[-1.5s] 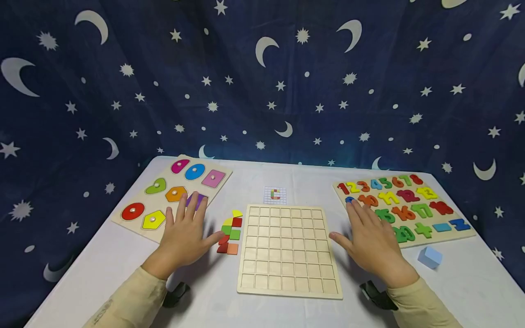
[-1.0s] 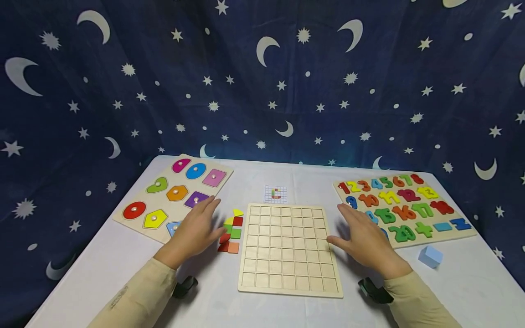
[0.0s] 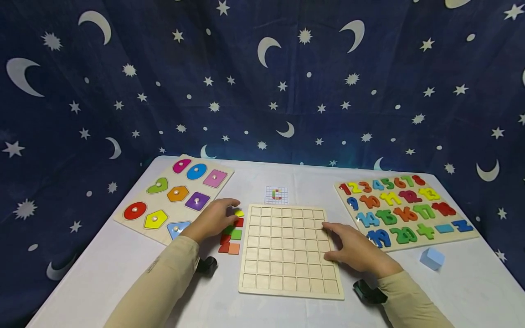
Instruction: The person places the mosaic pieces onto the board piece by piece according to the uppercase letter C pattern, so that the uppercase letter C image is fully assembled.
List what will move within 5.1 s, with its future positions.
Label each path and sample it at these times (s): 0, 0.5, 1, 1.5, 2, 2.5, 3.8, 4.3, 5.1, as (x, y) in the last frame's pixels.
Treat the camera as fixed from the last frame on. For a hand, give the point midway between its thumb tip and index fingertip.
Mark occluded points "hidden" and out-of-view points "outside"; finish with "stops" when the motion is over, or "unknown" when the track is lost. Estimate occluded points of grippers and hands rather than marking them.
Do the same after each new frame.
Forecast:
yellow triangle mosaic tile: (240, 213) (240, 214) (239, 212) (240, 211) (239, 211) (239, 210) (263, 215) (272, 218) (277, 219)
left hand: (240, 212) (241, 213) (239, 213) (241, 213) (241, 212) (242, 211) (265, 215) (275, 218) (280, 221)

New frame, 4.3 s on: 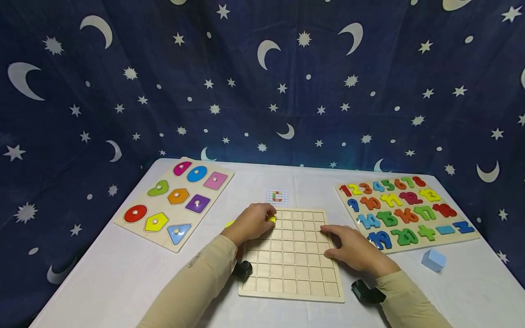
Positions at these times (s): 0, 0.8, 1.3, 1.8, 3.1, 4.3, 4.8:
left hand: (276, 220) (281, 223) (282, 223) (280, 225) (245, 219) (241, 225) (241, 225)

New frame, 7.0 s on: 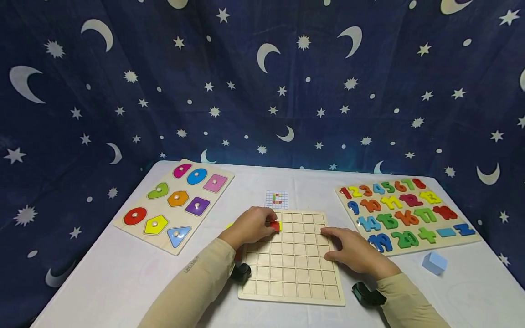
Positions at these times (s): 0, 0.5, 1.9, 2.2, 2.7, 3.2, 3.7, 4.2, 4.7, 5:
red square mosaic tile: (275, 226) (283, 227) (288, 227) stops
left hand: (276, 227) (283, 226) (289, 226) (289, 227) (288, 227) (275, 220) (254, 220) (241, 222) (233, 228) (233, 230)

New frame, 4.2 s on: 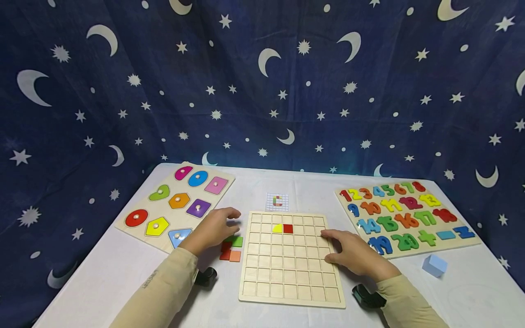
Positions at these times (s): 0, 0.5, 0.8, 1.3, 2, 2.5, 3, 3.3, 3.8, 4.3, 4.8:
yellow triangle mosaic tile: (231, 228) (231, 228) (232, 229) (234, 226) (238, 222) (240, 224) (238, 223) (238, 223) (244, 222) (262, 223) (281, 224)
left hand: (241, 224) (234, 230) (234, 232) (237, 229) (240, 225) (242, 225) (238, 224) (238, 224) (244, 223) (263, 222) (281, 223)

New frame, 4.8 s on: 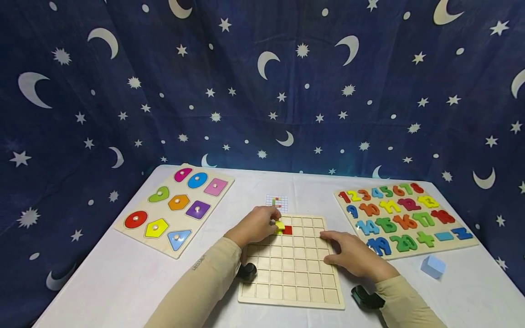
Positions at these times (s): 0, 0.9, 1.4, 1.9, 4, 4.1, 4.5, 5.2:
yellow triangle mosaic tile: (280, 225) (298, 230) stops
left hand: (280, 225) (298, 229) (298, 230) (297, 230) (229, 230) (228, 232) (227, 238) (227, 237)

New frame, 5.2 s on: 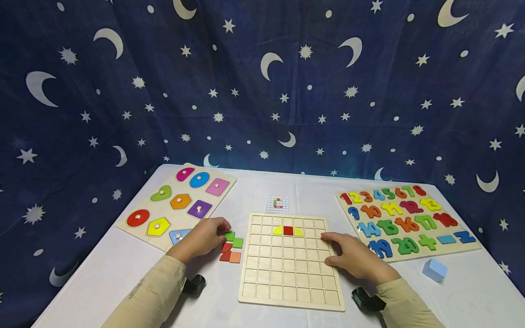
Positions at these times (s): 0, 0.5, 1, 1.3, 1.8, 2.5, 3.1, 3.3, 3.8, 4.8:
green square mosaic tile: (230, 236) (231, 233) (230, 231) (233, 227) (244, 228) (263, 233) (274, 239) stops
left hand: (228, 237) (230, 234) (230, 232) (232, 228) (244, 229) (263, 233) (274, 238) (276, 238) (277, 239) (265, 234)

